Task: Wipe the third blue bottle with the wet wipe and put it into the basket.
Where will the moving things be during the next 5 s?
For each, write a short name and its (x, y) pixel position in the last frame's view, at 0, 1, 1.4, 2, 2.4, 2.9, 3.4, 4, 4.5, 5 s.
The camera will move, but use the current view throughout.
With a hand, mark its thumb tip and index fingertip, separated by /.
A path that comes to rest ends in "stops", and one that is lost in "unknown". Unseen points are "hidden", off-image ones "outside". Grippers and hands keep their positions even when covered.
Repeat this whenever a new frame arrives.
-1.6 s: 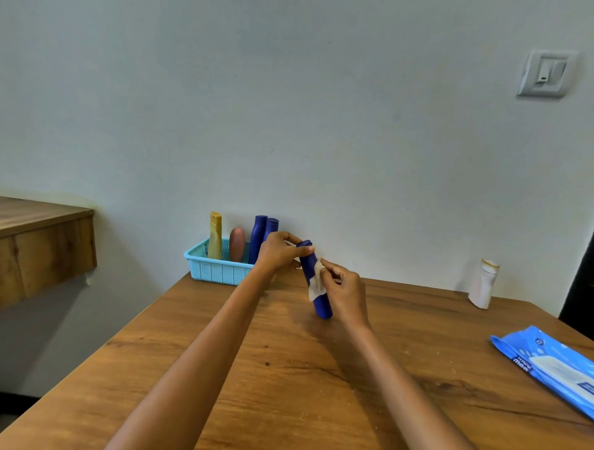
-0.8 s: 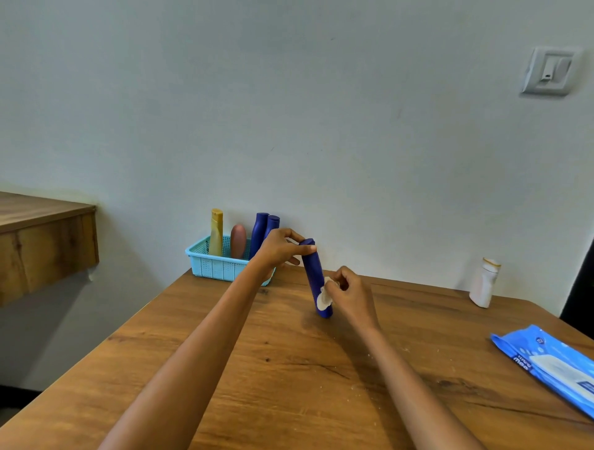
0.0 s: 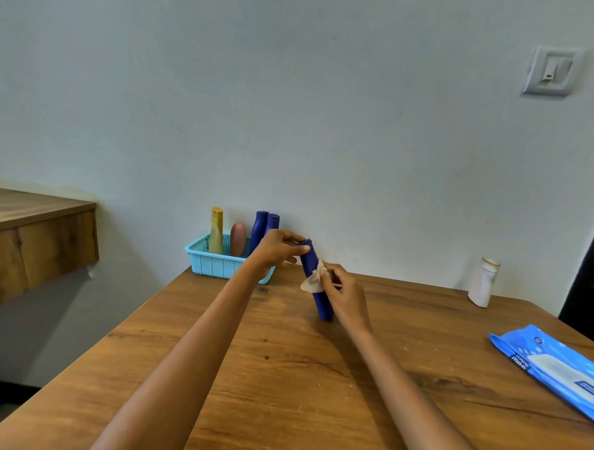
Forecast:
wet wipe: (313, 281) (330, 285) (325, 297) (330, 304) (320, 278) (320, 289) (324, 302) (329, 258) (320, 241) (331, 235)
left hand: (306, 248)/(304, 241) (309, 247)/(305, 241) (304, 246)/(298, 243) (301, 244)/(296, 237) (301, 242)/(292, 240) (294, 245)/(290, 240) (300, 248)/(303, 238) (316, 255)/(319, 231) (324, 255)/(323, 232) (325, 256)/(321, 236)
right hand: (321, 272)/(320, 265) (332, 278)/(330, 280) (322, 281)/(325, 282) (326, 285)/(325, 291) (317, 265)/(317, 263) (317, 278)/(315, 275) (325, 294)/(326, 285) (328, 248)/(326, 239) (317, 243)/(317, 229) (338, 228)/(333, 228)

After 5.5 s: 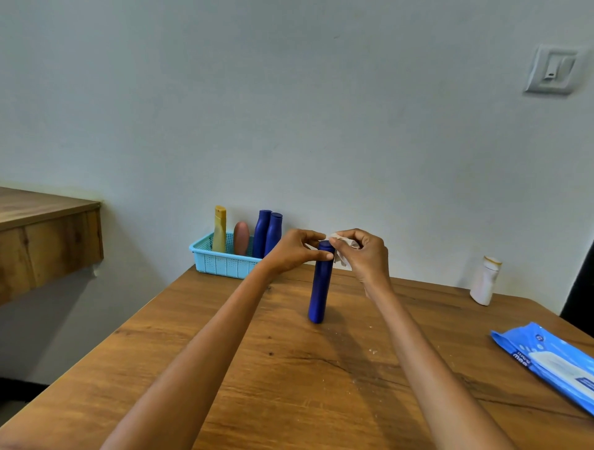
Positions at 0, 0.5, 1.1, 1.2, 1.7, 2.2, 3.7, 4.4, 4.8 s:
dark blue bottle: (321, 283) (323, 283) (320, 276) (320, 277) (317, 278) (317, 279) (306, 248) (307, 247) (313, 248)
wet wipe: (342, 251) (336, 244) (342, 245) (344, 247) (339, 239) (344, 244) (345, 268) (342, 242) (322, 281)
left hand: (330, 255)/(324, 239) (336, 255)/(332, 247) (326, 252)/(321, 243) (328, 253)/(321, 243) (331, 251)/(324, 241) (339, 253)/(323, 243) (296, 217)/(279, 223) (290, 219)/(272, 225) (303, 219)/(290, 219)
right hand: (332, 235)/(334, 235) (327, 243)/(328, 233) (328, 242)/(333, 232) (329, 242)/(335, 232) (330, 237)/(332, 226) (335, 236)/(334, 236) (341, 256)/(343, 250) (342, 247)/(341, 238) (338, 261)/(328, 267)

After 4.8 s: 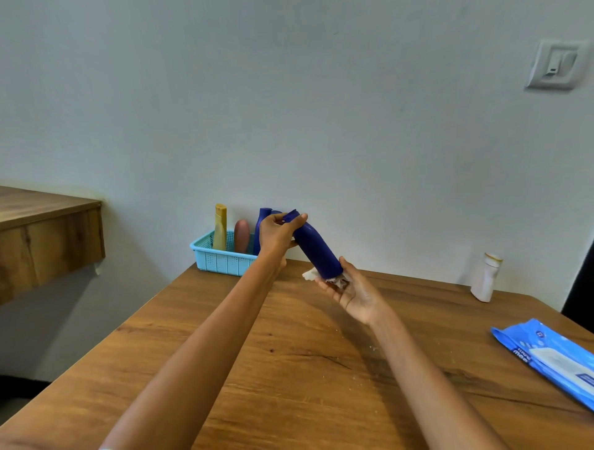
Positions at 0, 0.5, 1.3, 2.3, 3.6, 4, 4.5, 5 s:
dark blue bottle: (314, 246) (312, 250) (330, 273) (324, 276) (319, 258) (318, 252) (280, 213) (246, 232)
wet wipe: (323, 278) (340, 279) (342, 234) (338, 258) (336, 284) (336, 285) (307, 241) (277, 238)
left hand: (304, 217)/(290, 217) (312, 222)/(298, 217) (341, 249)/(340, 237) (328, 248)/(331, 233) (317, 233)/(316, 218) (313, 228)/(309, 213) (276, 190)/(272, 176) (243, 212)/(249, 204)
right hand: (338, 259)/(328, 265) (334, 263)/(336, 270) (345, 224)/(345, 221) (340, 245)/(328, 256) (329, 269)/(326, 277) (337, 281)/(332, 283) (312, 230)/(305, 235) (279, 230)/(273, 228)

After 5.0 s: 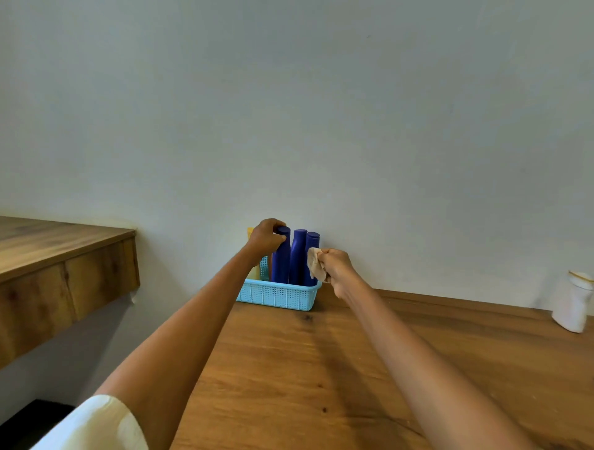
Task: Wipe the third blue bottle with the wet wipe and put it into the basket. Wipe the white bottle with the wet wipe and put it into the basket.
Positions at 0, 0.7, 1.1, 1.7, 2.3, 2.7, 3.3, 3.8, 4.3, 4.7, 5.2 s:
wet wipe: (316, 264) (325, 260) (380, 277) outside outside (583, 246) (434, 207) (431, 223) (435, 226) (436, 227) (430, 236)
white bottle with gold-trimmed cap: (574, 302) (574, 302) (574, 302) (574, 302) (580, 305) (547, 275) (421, 251) (406, 238) (419, 248) (412, 243) (407, 244)
left hand: (278, 237)/(284, 228) (287, 228)/(285, 215) (373, 272)/(370, 269) (560, 284)/(533, 269) outside/(568, 280) (549, 258)/(538, 241) (416, 233)/(404, 208) (400, 220)/(389, 197) (411, 230)/(402, 209) (400, 226)/(395, 205) (394, 226)/(388, 207)
right hand: (318, 255)/(311, 253) (325, 251)/(324, 252) (381, 262)/(379, 267) outside outside (580, 253)/(585, 237) (439, 205)/(436, 185) (407, 210)/(406, 200) (413, 215)/(411, 205) (408, 220)/(415, 210) (404, 228)/(403, 222)

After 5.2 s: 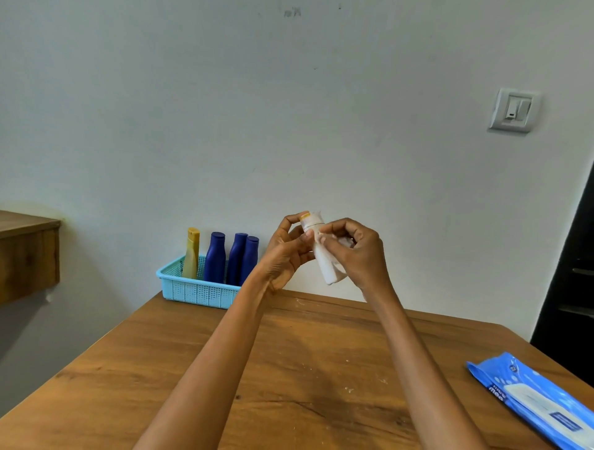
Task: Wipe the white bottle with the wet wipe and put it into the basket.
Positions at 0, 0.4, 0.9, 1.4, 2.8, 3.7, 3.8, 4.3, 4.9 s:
wet wipe: (342, 243) (338, 252) (333, 271) (336, 281) (327, 253) (324, 243) (324, 258) (327, 249) (348, 246)
white bottle with gold-trimmed cap: (324, 250) (320, 249) (307, 247) (306, 249) (312, 251) (318, 263) (316, 262) (316, 257) (330, 258)
left hand: (315, 233)/(313, 217) (314, 231)/(308, 217) (302, 230)/(297, 216) (298, 232)/(293, 217) (300, 234)/(299, 220) (316, 244)/(312, 232) (314, 244)/(309, 231) (313, 237)/(302, 227) (314, 236)/(324, 238)
right hand: (322, 235)/(322, 230) (321, 239)/(324, 234) (317, 257)/(317, 251) (319, 266)/(315, 258) (321, 248)/(316, 236) (324, 248)/(317, 228) (326, 252)/(319, 245) (316, 248)/(318, 231) (343, 250)/(341, 230)

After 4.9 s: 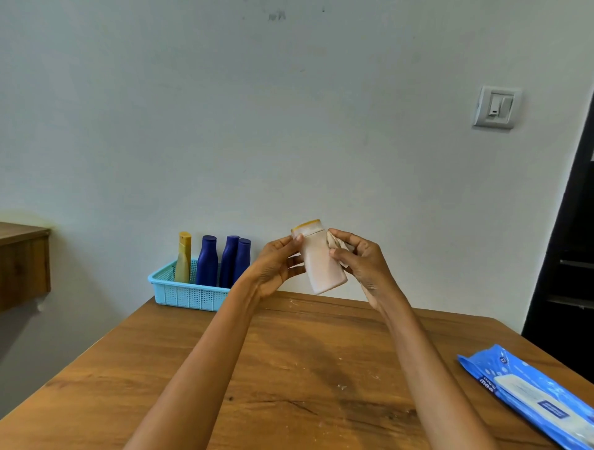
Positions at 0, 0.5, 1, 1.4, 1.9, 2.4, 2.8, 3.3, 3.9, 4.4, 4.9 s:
wet wipe: (337, 245) (323, 243) (330, 244) (330, 241) (319, 246) (323, 235) (335, 256) (329, 267) (319, 251) (321, 246) (317, 281)
white bottle with gold-trimmed cap: (319, 257) (314, 258) (320, 261) (322, 257) (313, 253) (315, 254) (318, 257) (311, 257) (317, 261) (313, 265) (299, 256)
left hand: (303, 236)/(313, 237) (310, 237)/(302, 235) (308, 239)/(311, 238) (317, 237)/(312, 224) (307, 232)/(309, 229) (309, 233)/(312, 231) (309, 235)/(313, 233) (302, 236)/(306, 232) (307, 242)/(314, 234) (306, 245)/(306, 239) (291, 237)/(291, 235)
right hand: (332, 249)/(330, 230) (302, 262)/(316, 218) (316, 251)/(324, 222) (320, 247)/(322, 221) (319, 243)/(310, 221) (320, 241)/(319, 217) (335, 247)/(330, 241) (327, 253)/(320, 254) (322, 243)/(316, 241) (326, 241)/(318, 230) (325, 273)/(317, 277)

